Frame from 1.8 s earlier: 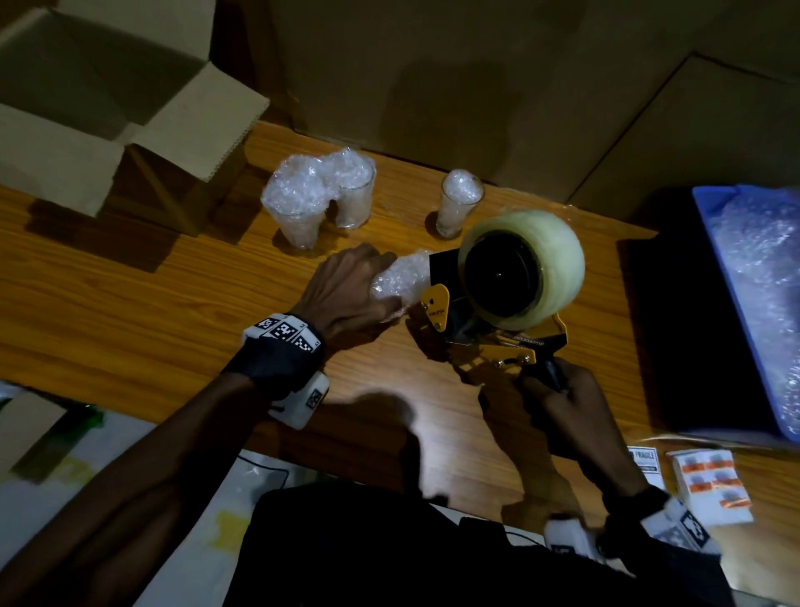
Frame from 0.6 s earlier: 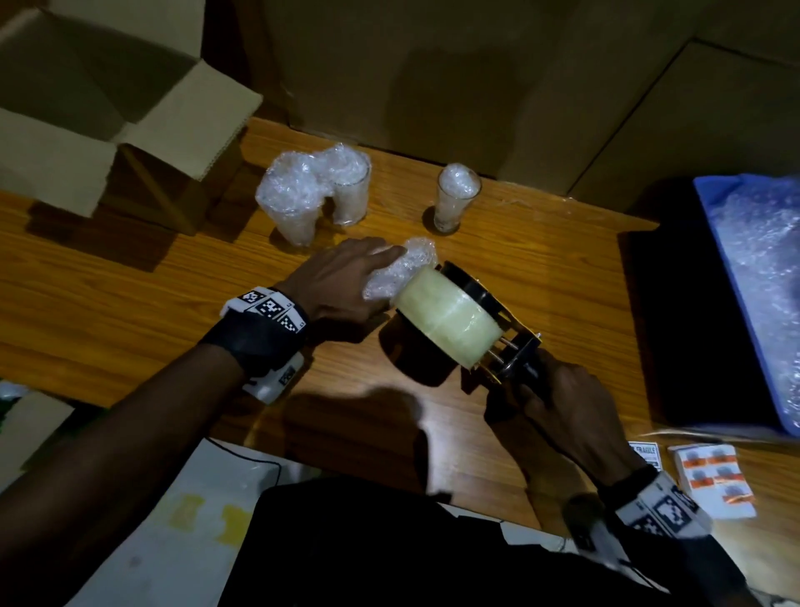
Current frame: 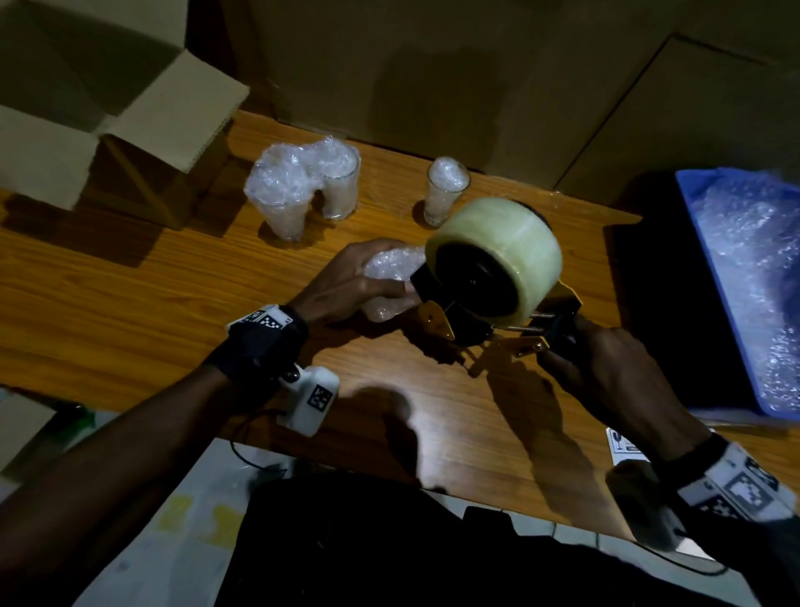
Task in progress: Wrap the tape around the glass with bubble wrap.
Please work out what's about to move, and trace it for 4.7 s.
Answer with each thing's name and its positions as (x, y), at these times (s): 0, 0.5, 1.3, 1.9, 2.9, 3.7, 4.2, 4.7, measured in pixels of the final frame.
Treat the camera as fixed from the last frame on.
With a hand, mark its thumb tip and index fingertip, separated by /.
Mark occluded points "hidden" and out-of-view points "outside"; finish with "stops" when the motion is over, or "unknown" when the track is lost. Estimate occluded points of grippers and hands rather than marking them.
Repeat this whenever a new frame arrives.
tape dispenser gun: (494, 285) (489, 317) (580, 219) (559, 208) stops
bubble-wrapped glass: (392, 279) (408, 174) (409, 265) (439, 263) (371, 252) (346, 226) stops
glass stuffed with bubble wrap: (444, 190) (444, 190) (444, 190) (444, 190) (444, 190) (444, 190) (444, 190) (451, 216)
left hand: (415, 284)/(416, 247) (407, 165)/(382, 164) (418, 261)/(408, 240) (458, 271)/(428, 231) (368, 279)/(359, 241) (325, 248)/(310, 207) (353, 254)/(358, 253) (403, 274)/(402, 257)
right hand: (538, 351)/(542, 327) (519, 391)/(524, 394) (559, 272)/(558, 295) (554, 270)/(569, 268) (360, 286)/(402, 212) (370, 250)/(390, 195) (433, 200)/(471, 161) (443, 222)/(474, 191)

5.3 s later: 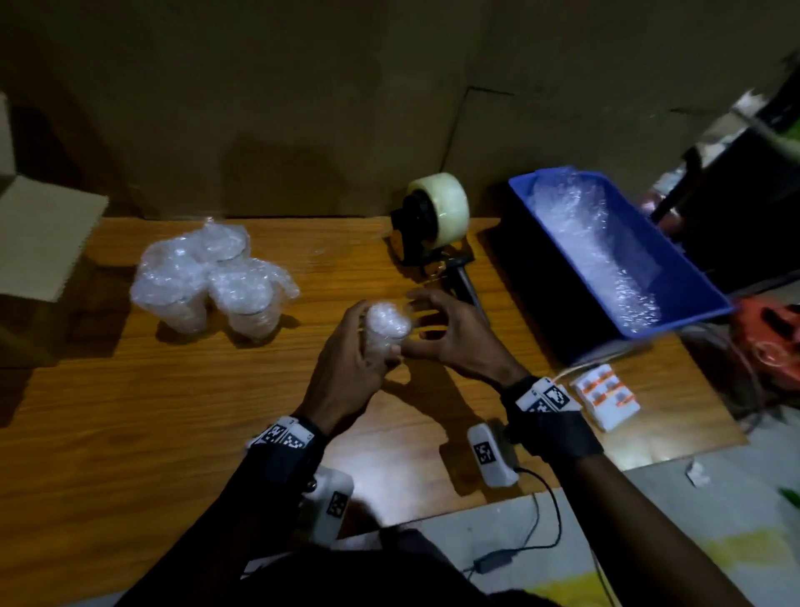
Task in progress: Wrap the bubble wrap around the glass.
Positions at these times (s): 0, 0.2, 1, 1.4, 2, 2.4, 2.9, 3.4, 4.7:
glass stuffed with bubble wrap: (384, 332) (394, 339) (400, 324) stops
bubble wrap sheet: hidden hidden (590, 205) (637, 186) (720, 159) outside outside (643, 161) (279, 433)
left hand: (401, 348)/(381, 302) (413, 360)/(394, 314) (420, 366)/(392, 282) (584, 225)/(568, 167) (574, 231)/(583, 231) (575, 269)/(572, 248) (708, 224)/(638, 205) (567, 182)/(544, 191) (151, 397)/(147, 373)
right hand: (396, 349)/(408, 293) (514, 258)/(523, 232) (582, 180)/(582, 187) (654, 140)/(653, 135) (761, 131)/(766, 130) outside outside outside (399, 398)/(424, 401)

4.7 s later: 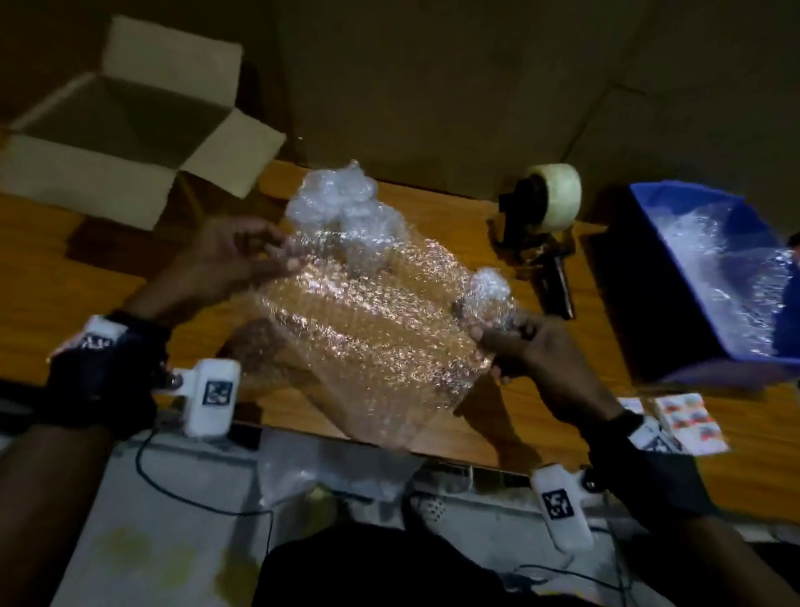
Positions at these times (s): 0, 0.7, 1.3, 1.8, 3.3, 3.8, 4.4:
bubble wrap sheet: (375, 328) (395, 354) (373, 359) (371, 358) (424, 361) (421, 370) (419, 374)
left hand: (300, 267)/(300, 250) (326, 341)/(308, 300) (286, 349)/(271, 319) (425, 380)/(412, 327) (458, 317)/(445, 267) (475, 295)/(471, 270) (466, 316)/(469, 289)
right hand: (477, 333)/(495, 349) (473, 374)/(485, 398) (476, 364)/(498, 373) (472, 317)/(487, 282) (478, 317)/(489, 291) (490, 293)/(501, 302) (488, 326)/(496, 303)

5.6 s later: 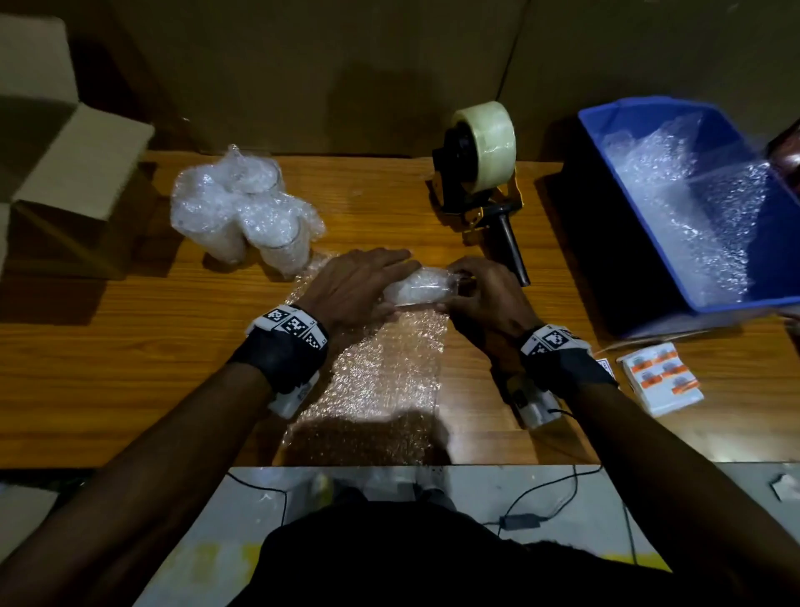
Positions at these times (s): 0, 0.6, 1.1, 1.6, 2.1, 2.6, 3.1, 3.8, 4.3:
glass stuffed with bubble wrap: (420, 288) (433, 282) (432, 288) (431, 300) (426, 326) (436, 307) (426, 316) (422, 336) (417, 345)
bubble wrap sheet: (372, 363) (377, 359) (383, 359) (368, 341) (370, 349) (379, 306) (373, 331) (397, 333) (399, 337)
left hand: (394, 314)/(412, 261) (416, 351)/(400, 245) (418, 295)/(429, 258) (403, 315)/(425, 277) (427, 363)/(428, 287) (399, 361)/(398, 291) (416, 334)/(417, 285) (412, 364)/(416, 298) (411, 377)/(407, 303)
right hand: (438, 311)/(448, 280) (452, 301)/(465, 275) (464, 314)/(463, 282) (452, 302)/(465, 306) (439, 346)/(448, 313) (441, 335)/(469, 314) (441, 342)/(456, 309) (437, 363)/(442, 324) (427, 380)/(428, 337)

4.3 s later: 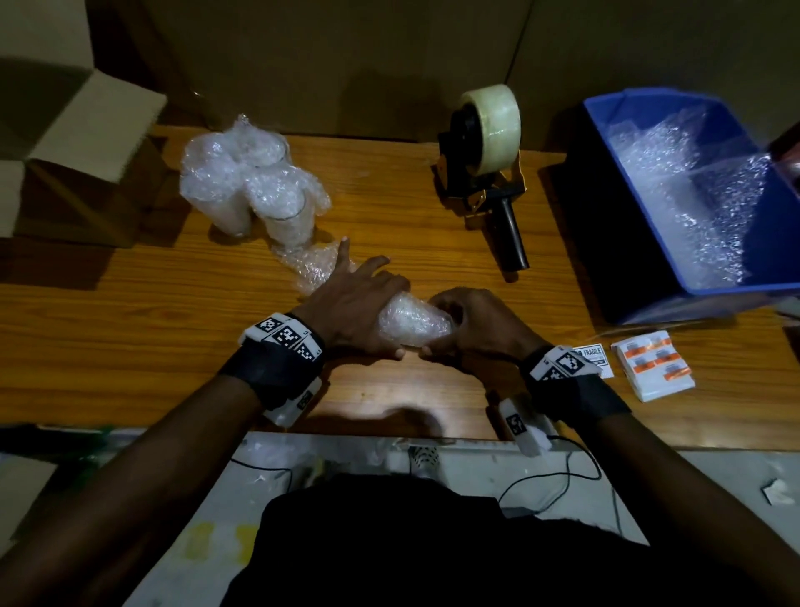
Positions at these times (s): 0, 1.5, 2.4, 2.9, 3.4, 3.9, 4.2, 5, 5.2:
glass stuffed with bubble wrap: (415, 322) (423, 274) (422, 276) (422, 278) (421, 279) (422, 280) (425, 278) (430, 275) (433, 273)
bubble wrap sheet: (398, 313) (443, 228) (423, 222) (425, 237) (419, 245) (420, 248) (424, 259) (431, 268) (435, 265)
left hand: (408, 351)/(407, 281) (432, 279)/(412, 242) (413, 252)/(410, 247) (406, 237)/(401, 271) (402, 238)/(388, 280) (398, 238)/(386, 229) (420, 252)/(419, 225) (409, 300)/(412, 242) (418, 291)/(419, 247)
right hand: (423, 354)/(426, 314) (420, 305)/(434, 271) (434, 239)/(436, 256) (444, 232)/(458, 216) (417, 285)/(434, 236) (423, 309)/(428, 231) (419, 308)/(425, 236) (426, 304)/(443, 246) (434, 293)/(446, 247)

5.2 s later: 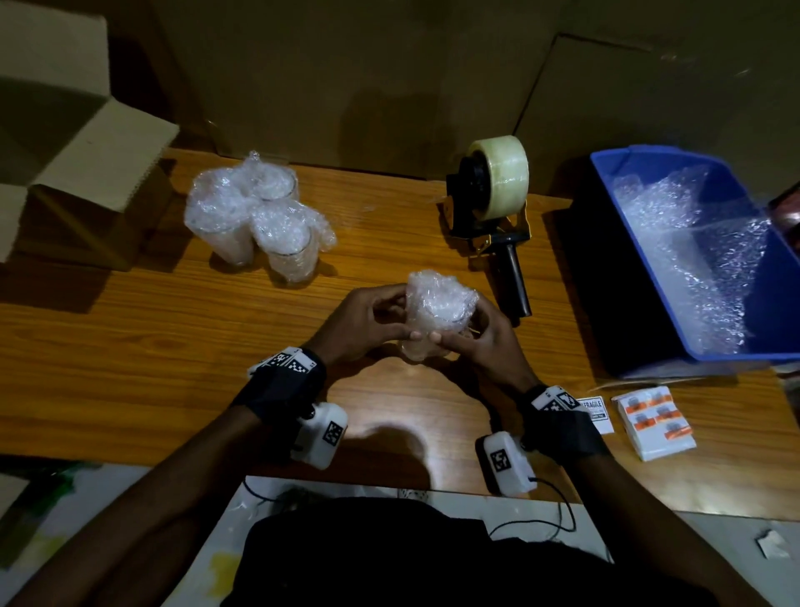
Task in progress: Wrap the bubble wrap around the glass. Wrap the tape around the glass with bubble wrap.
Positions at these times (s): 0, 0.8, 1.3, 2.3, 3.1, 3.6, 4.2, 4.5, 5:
tape dispenser gun: (490, 205) (490, 205) (490, 205) (490, 205) (493, 185) (497, 180) (442, 235) (434, 248) (467, 272)
glass stuffed with bubble wrap: (435, 318) (416, 293) (413, 278) (408, 280) (408, 283) (414, 272) (392, 291) (381, 295) (392, 267)
bubble wrap sheet: (438, 309) (416, 286) (414, 271) (409, 275) (410, 280) (416, 269) (389, 291) (379, 295) (393, 265)
left hand: (419, 335)/(422, 290) (408, 311)/(389, 273) (420, 293)/(390, 246) (415, 313)/(386, 248) (400, 313)/(385, 264) (406, 302)/(398, 258) (390, 298)/(383, 299) (392, 294)/(375, 309) (411, 283)/(389, 293)
right hand: (435, 338)/(450, 292) (445, 287)/(437, 285) (431, 282)/(422, 286) (419, 312)/(420, 318) (485, 252)/(484, 258) (493, 267)/(492, 270) (456, 314)/(465, 323) (459, 331)/(467, 337) (489, 352)/(489, 357)

